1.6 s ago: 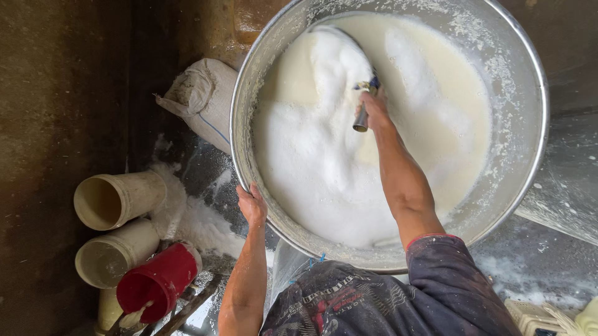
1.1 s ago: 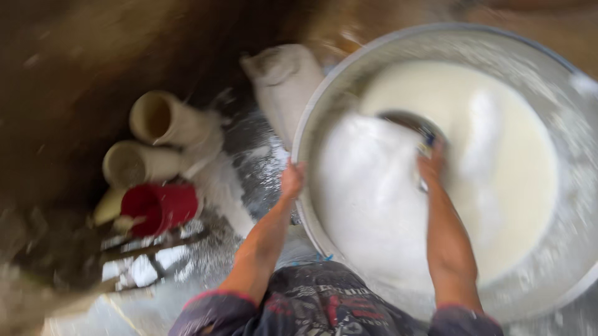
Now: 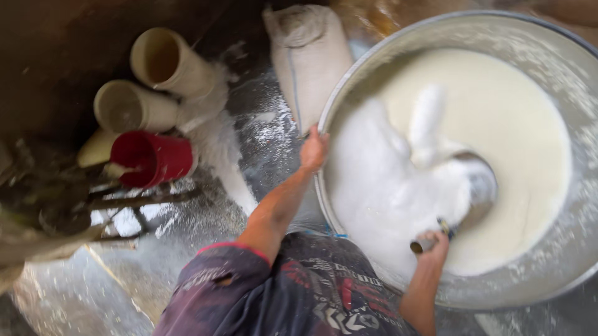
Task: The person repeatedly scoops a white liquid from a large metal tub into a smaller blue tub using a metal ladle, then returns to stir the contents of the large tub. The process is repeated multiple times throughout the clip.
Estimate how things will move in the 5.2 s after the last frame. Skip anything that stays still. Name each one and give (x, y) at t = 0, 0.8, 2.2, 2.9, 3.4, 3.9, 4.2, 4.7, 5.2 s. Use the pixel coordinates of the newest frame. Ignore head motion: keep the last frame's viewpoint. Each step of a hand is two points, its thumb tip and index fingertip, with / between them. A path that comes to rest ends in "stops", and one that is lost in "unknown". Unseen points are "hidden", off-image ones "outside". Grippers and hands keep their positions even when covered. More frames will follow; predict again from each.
wide metal ladle with short handle: (467, 198) (440, 109) (474, 184) (456, 109) (448, 178) (457, 232) (475, 268) outside outside
left hand: (327, 135)/(317, 125) (334, 135)/(326, 127) (334, 137)/(328, 126) (329, 133)/(321, 127) (334, 128)/(321, 123) (365, 144)/(359, 138) (379, 139)/(376, 142) (396, 242)/(393, 238) (385, 277)/(382, 271)
right hand: (437, 226)/(437, 233) (437, 137)/(464, 122) (447, 206)/(445, 209) (449, 134)/(476, 123) (448, 192)/(474, 188) (435, 255)/(471, 257) (415, 309)/(455, 322) outside outside

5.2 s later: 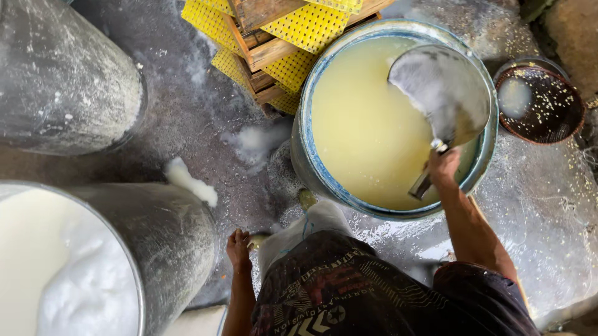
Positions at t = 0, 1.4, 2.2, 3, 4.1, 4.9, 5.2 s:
wide metal ladle with short handle: (441, 98) (222, 246) (351, 90) (394, 135) (209, 245) (382, 89) (379, 115)
left hand: (237, 228)/(239, 226) (204, 323)/(201, 318) (220, 235)/(219, 228) (237, 238)/(232, 232) outside (230, 230)/(225, 226) (230, 218)/(224, 213)
right hand: (430, 147)/(443, 146) (280, 259)/(282, 257) (352, 155)/(353, 149) (407, 178)/(403, 183) (264, 255)/(272, 257) (390, 127)/(394, 131) (362, 170)/(369, 170)

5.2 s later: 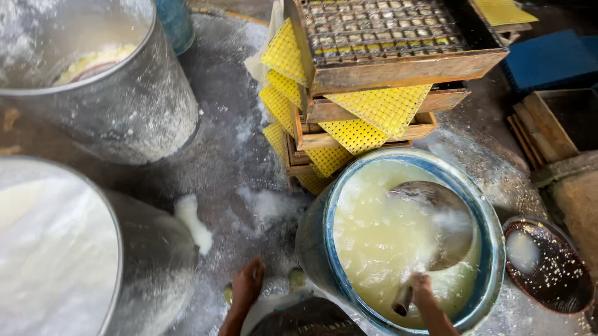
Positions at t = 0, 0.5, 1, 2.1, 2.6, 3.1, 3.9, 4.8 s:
wide metal ladle with short handle: (432, 229) (422, 250) (314, 295) (80, 251) (53, 322) outside (131, 260) outside
left hand: (263, 265)/(259, 257) (240, 319)/(233, 309) outside outside outside outside outside outside
right hand: (399, 274)/(406, 277) (434, 309)/(432, 315) outside (120, 252)/(116, 238) (81, 312)/(81, 303) outside (166, 252)/(148, 233) (91, 331)/(92, 324)

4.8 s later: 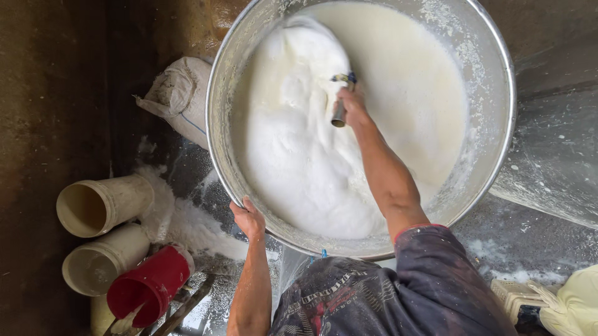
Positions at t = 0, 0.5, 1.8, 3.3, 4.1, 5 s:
wide metal ladle with short handle: (327, 61) (305, 92) (376, 126) (383, 159) (361, 117) (304, 116)
left hand: (245, 198)/(241, 200) (243, 196)/(238, 198) (243, 201)/(239, 201) (229, 216)/(225, 214) (240, 217)/(232, 217) (242, 208)/(234, 210)
right hand: (338, 91)/(344, 88) (321, 118)/(327, 85) (381, 161)/(382, 163) (391, 188)/(417, 155) (370, 152)/(371, 155) (326, 136)/(327, 102)

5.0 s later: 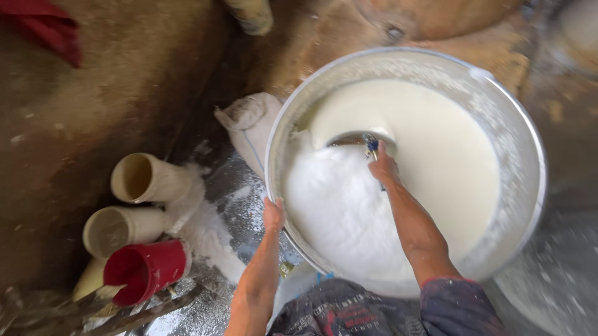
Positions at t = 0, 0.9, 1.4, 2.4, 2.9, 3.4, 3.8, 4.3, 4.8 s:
wide metal ladle with short handle: (360, 143) (449, 218) (402, 149) (397, 147) (466, 201) (437, 185) (408, 126) (370, 117) (413, 161)
left hand: (280, 197)/(272, 198) (293, 194)/(286, 194) (288, 192)/(283, 192) (292, 193)/(285, 192) (300, 195)/(293, 194) stops
right hand: (373, 164)/(383, 139) (446, 254)/(464, 249) (402, 181)/(402, 182) (407, 173)/(418, 148) (467, 235)/(495, 219) (431, 218)/(431, 221) (406, 157)/(404, 160) (379, 142)/(391, 120) (423, 190)/(438, 164)

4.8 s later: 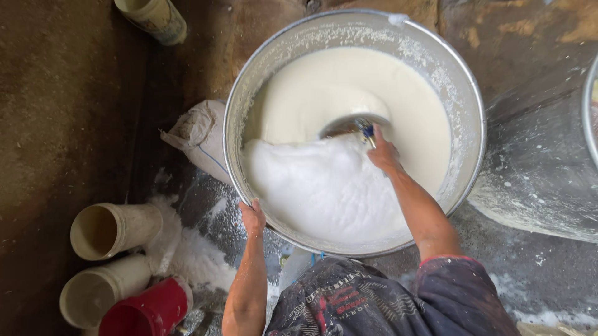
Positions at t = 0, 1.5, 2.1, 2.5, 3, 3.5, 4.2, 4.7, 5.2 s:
wide metal ladle with short handle: (353, 128) (308, 84) (339, 125) (380, 152) (384, 181) (521, 304) outside outside outside
left hand: (255, 199)/(248, 199) (248, 199)/(242, 200) (248, 194)/(242, 192) (260, 190)/(258, 193) (282, 174)/(278, 184) (364, 222)/(354, 212) (475, 326)/(472, 312) (473, 279)/(474, 267) (350, 188)/(352, 174)
right hand: (371, 152)/(376, 123) (323, 107)/(329, 99) (350, 146)/(359, 121) (382, 175)/(398, 154) (383, 216)/(408, 192) outside outside outside outside

